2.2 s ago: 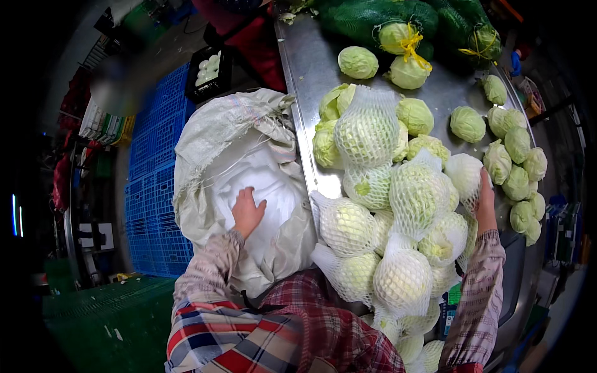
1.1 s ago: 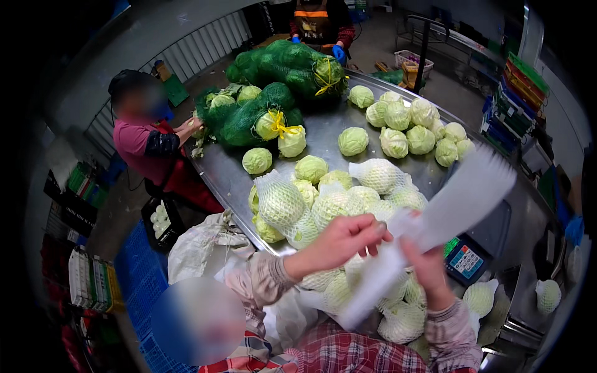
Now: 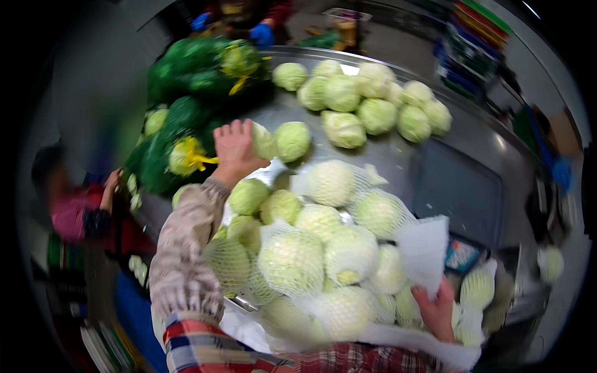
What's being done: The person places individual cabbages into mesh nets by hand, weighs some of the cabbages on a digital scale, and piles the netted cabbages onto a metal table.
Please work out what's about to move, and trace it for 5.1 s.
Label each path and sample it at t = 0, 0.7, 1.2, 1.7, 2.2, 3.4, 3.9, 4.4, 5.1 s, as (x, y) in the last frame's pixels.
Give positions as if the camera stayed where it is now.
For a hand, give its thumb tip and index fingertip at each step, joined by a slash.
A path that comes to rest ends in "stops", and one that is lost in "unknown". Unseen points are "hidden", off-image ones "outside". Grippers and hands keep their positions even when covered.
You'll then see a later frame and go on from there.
pale green cabbage: (257, 143) (466, 209) (466, 209) (466, 209) (466, 209) (477, 282) (406, 320) (325, 208) (347, 207)
white foam net sleeve: (424, 256) (478, 310) (462, 368) (469, 358) (489, 339) (485, 307) (416, 342) (341, 228) (348, 214)
white foam net sleeve: (420, 345) (420, 345) (420, 345) (420, 345) (420, 345) (420, 345) (420, 345) (408, 357) (438, 358)
left hand: (260, 165)/(249, 125) (494, 280)/(489, 261) (473, 343)/(484, 314) (469, 311)/(470, 313) (464, 265)/(461, 281) (469, 261)/(459, 265) (354, 308)/(380, 267) (294, 170)/(313, 168) (352, 169)/(337, 168)
right hand: (416, 287)/(424, 271) (457, 318)/(462, 309) (481, 329)/(492, 323) (489, 316)/(485, 317) (494, 283)/(485, 287) (509, 259)/(480, 241) (453, 299)/(417, 289) (389, 339)/(402, 310) (411, 324)/(404, 320)

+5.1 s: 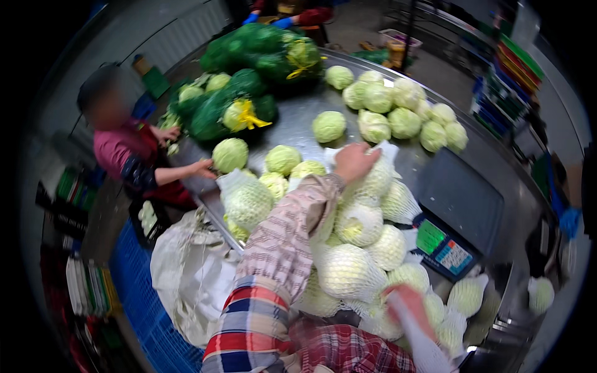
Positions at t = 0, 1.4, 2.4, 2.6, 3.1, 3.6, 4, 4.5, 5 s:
pale green cabbage: (328, 127) (451, 151) (458, 188) (458, 188) (458, 188) (488, 237) (424, 265) (324, 146) (323, 148)
white foam net sleeve: (420, 340) (406, 346) (360, 370) (365, 365) (459, 213) (487, 256) (429, 268) (329, 145) (325, 146)
left hand: (381, 152)/(370, 151) (440, 167)/(447, 128) (343, 295)/(351, 284) (368, 292)/(370, 297) (438, 181)/(438, 180) (472, 232)/(464, 231) (402, 222)/(401, 207) (300, 126)/(318, 127) (324, 129)/(312, 130)
right hand: (401, 297)/(396, 292) (367, 300)/(366, 294) (369, 302)/(372, 290) (396, 337)/(391, 322) (472, 220)/(478, 217) (496, 238)/(490, 227) (454, 270)/(429, 253) (435, 266)/(433, 261) (435, 206)/(435, 203)

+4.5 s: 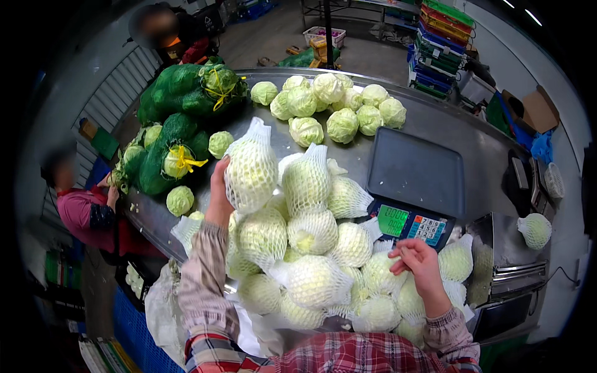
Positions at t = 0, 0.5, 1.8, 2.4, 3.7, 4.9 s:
pale green cabbage: (250, 173) (262, 169) stops
white foam net sleeve: (250, 173) (263, 166) (259, 168) stops
pale green cabbage: (301, 101) (301, 101) (402, 180) stops
white foam net sleeve: hidden hidden hidden hidden (363, 349) (392, 273)
left hand: (226, 160)/(245, 154) (260, 151)/(250, 155) (382, 187)/(384, 152) (238, 309)/(225, 313) (360, 316)/(361, 305) (374, 259)/(384, 248)
right hand: (400, 251)/(397, 246) (382, 192)/(382, 188) (430, 277)/(429, 265) (358, 320)/(352, 308) (374, 312)/(373, 309) (424, 265)/(419, 247)

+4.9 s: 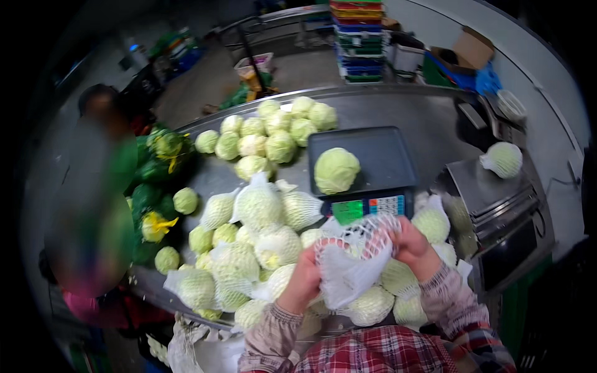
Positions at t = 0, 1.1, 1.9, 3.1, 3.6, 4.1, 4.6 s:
pale green cabbage: (337, 171) (272, 235) hidden hidden (225, 214) stops
white foam net sleeve: (353, 261) (278, 239) hidden hidden (225, 214) stops
pale green cabbage: (281, 146) (281, 146) (287, 141) (288, 127) (335, 160) stops
left hand: (330, 253)/(337, 241) (234, 232)/(238, 211) (285, 154)/(285, 141) (293, 142)/(282, 112) (231, 231)/(210, 222) (257, 342)/(258, 342) (287, 307)/(289, 306)
right hand: (386, 243)/(375, 228) (305, 216)/(277, 229) (367, 230)/(363, 229) (398, 239)/(395, 238) (419, 260)/(413, 260) (328, 335)/(323, 327) (311, 322)/(307, 304)

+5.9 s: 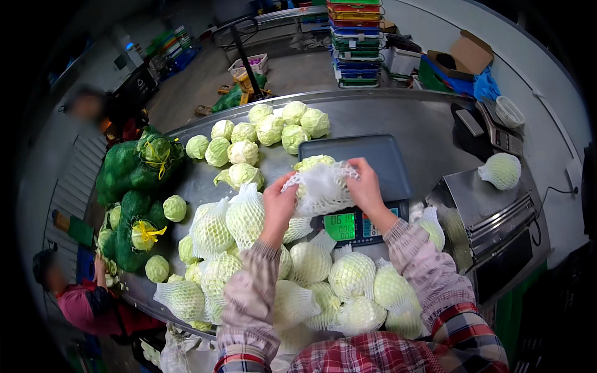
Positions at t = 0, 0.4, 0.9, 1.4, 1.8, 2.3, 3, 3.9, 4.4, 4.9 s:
pale green cabbage: (317, 171) (341, 203) (309, 265) (227, 243) stops
white foam net sleeve: (322, 188) (351, 226) (314, 258) (227, 243) stops
pale leafy cabbage: (243, 176) (243, 176) (243, 176) (243, 176) (242, 178) (246, 179) (341, 170) stops
white foam net sleeve: hidden hidden hidden hidden hidden hidden hidden (208, 367) (314, 327) (345, 344)
left hand: (297, 184)/(298, 182) (311, 210)/(308, 209) (260, 257)/(262, 250) (224, 261)/(206, 255) (252, 176)/(237, 163) (255, 180)/(238, 166) (296, 205)/(272, 175) (209, 365)/(205, 364) (312, 339)/(303, 321) (356, 322)/(346, 288)
right hand: (346, 173)/(345, 169) (371, 172)/(343, 180) (337, 252)/(302, 261) (279, 278)/(274, 272) (327, 259)/(324, 252) (371, 267)/(367, 259) (402, 307)/(397, 295) (339, 357)/(335, 341) (328, 328)/(325, 302) (352, 297)/(357, 291)

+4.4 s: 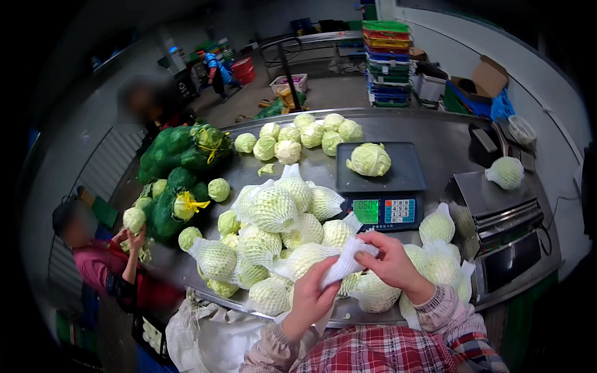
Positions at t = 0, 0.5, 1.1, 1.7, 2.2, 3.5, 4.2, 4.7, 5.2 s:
pale leafy cabbage: (369, 159) (369, 159) (369, 159) (369, 159) (378, 169) (440, 151) (436, 162) (433, 169) (433, 169)
white foam net sleeve: (343, 264) (364, 281) (379, 271) (383, 209) (376, 181) (441, 153) (436, 163) (433, 169) (433, 169)
pale green cabbage: (332, 143) (332, 143) (332, 143) (332, 143) (332, 143) (332, 143) (331, 141) (367, 163) (380, 166)
left hand: (339, 281)/(335, 258) (379, 257)/(372, 229) (358, 209)/(363, 210) (360, 167)/(366, 159) (353, 162)/(356, 167) (352, 150)/(340, 149) (330, 132)/(324, 138) (258, 178)/(251, 170) (276, 354)/(276, 357)
right hand: (355, 260)/(354, 239) (377, 232)/(380, 225) (402, 267)/(386, 252) (397, 197)/(391, 191) (405, 162)/(391, 165) (443, 139)/(444, 137) (379, 132)/(385, 123) (376, 180)/(368, 151) (391, 209)/(395, 185)

